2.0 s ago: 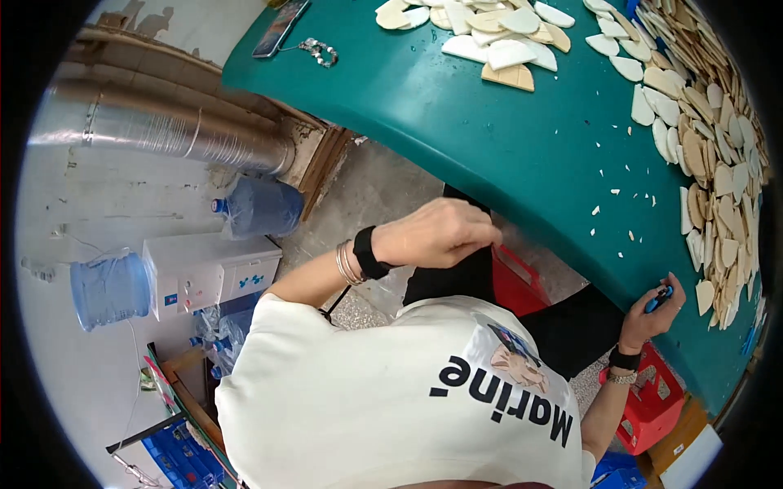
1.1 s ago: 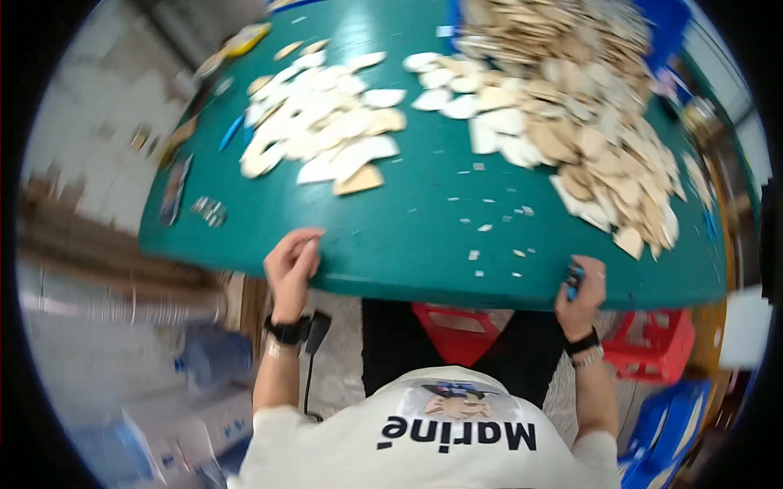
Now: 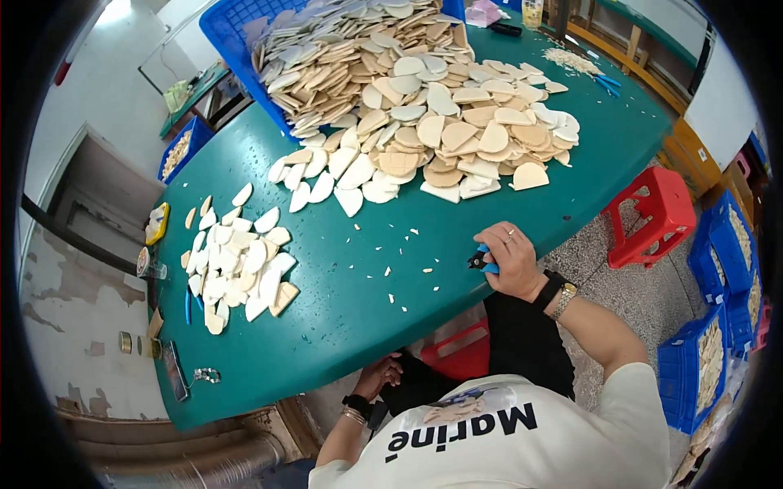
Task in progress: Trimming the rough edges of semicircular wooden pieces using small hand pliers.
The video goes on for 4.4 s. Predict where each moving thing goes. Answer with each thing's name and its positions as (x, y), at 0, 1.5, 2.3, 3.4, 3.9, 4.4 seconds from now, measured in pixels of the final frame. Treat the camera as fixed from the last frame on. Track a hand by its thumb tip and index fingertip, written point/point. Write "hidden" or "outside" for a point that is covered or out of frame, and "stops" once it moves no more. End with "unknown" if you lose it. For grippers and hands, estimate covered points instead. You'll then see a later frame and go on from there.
blue-handled cutting pliers: (483, 260) (421, 87) (540, 172) (392, 307) stops
tan semicircular wooden piece: (530, 177) hidden (522, 184) (349, 350) (355, 343) (355, 344)
left hand: (389, 359)/(397, 357) (390, 371)/(397, 364) (419, 363)/(429, 354) (353, 330)/(362, 313) (363, 324)/(372, 308) (367, 325)/(373, 308)
right hand: (489, 258)/(480, 239) (414, 96)/(411, 73) (535, 183)/(542, 167) (406, 311)/(394, 294) (406, 305)/(391, 287) (404, 304)/(390, 290)

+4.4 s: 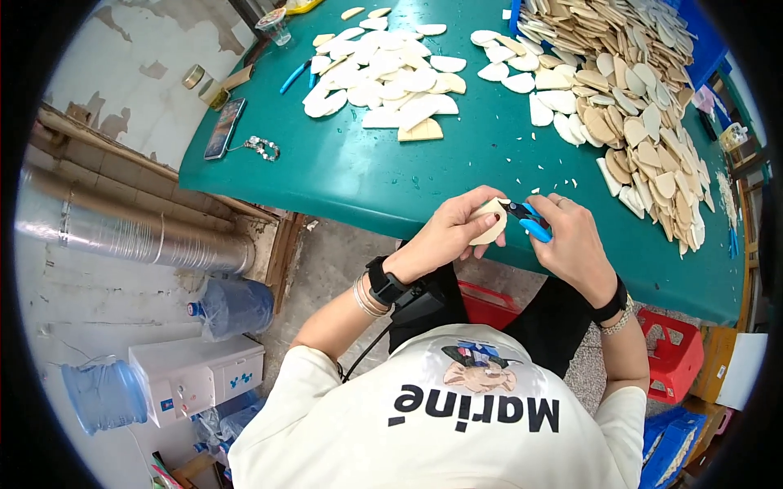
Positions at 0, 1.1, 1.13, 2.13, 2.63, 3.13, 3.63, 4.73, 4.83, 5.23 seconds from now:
blue-handled cutting pliers: (526, 218) (522, 166) (522, 166) (524, 182) (524, 185) (537, 177) (579, 203) (557, 104) (574, 97) (531, 149)
tan semicircular wooden piece: (488, 222) (498, 204) (499, 203) (490, 186) (489, 188) (491, 187) (446, 180) hidden hidden hidden
white semicircular wooden piece: (558, 101) (558, 101) (558, 101) (558, 101) (558, 101) (558, 101) (558, 101) hidden hidden (508, 185)
left hand: (498, 216)/(508, 207) (508, 196)/(518, 196) (509, 196)/(519, 196) (499, 181)/(507, 175) (496, 184)/(507, 177) (500, 179)/(510, 178) (455, 149)/(463, 175) (327, 127)/(349, 122) (359, 129)/(388, 135) (509, 179)/(512, 167)
right hand: (534, 227)/(533, 206) (508, 178)/(518, 197) (508, 179)/(517, 198) (516, 202)/(532, 174) (524, 200)/(537, 191) (529, 189)/(548, 192) (584, 220)/(580, 190) (568, 112)/(569, 100) (576, 103)/(584, 97) (522, 170)/(520, 165)

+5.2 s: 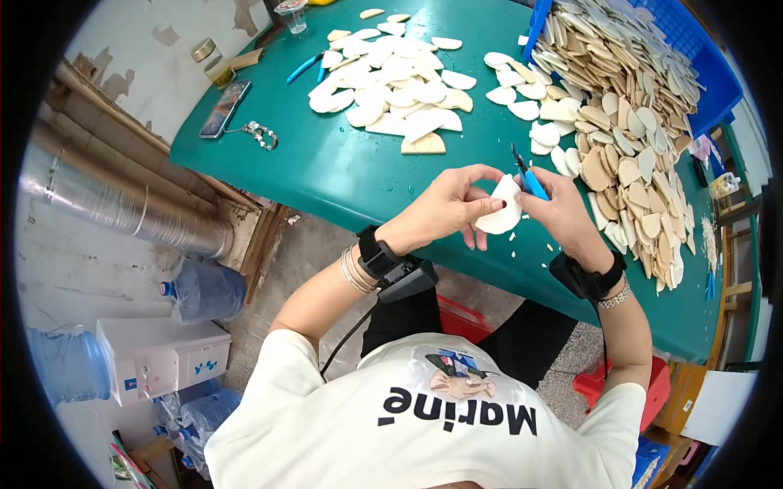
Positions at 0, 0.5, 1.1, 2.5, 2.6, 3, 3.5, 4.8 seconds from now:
blue-handled cutting pliers: (529, 177) (516, 198) (517, 200) (535, 183) (540, 181) (555, 141) (535, 132) (525, 188)
white semicircular wooden piece: (500, 208) (478, 203) (481, 203) (474, 198) (473, 199) (425, 171) (351, 125) (351, 125)
white semicircular wooden piece: (546, 134) (546, 134) (546, 134) (546, 134) (546, 134) (546, 134) hidden (479, 191)
left hand: (505, 203)/(508, 192) (486, 194)/(491, 182) (487, 197)/(498, 183) (483, 192)/(492, 190) (486, 187)/(492, 194) (429, 133)/(441, 172) (363, 101)/(359, 86) (486, 182)/(496, 167)
right hand: (517, 196)/(515, 191) (518, 217)/(531, 206) (527, 219)/(535, 202) (527, 194)/(536, 203) (535, 192)/(545, 198) (561, 154)/(565, 151) (542, 141)/(553, 136) (516, 203)/(536, 198)

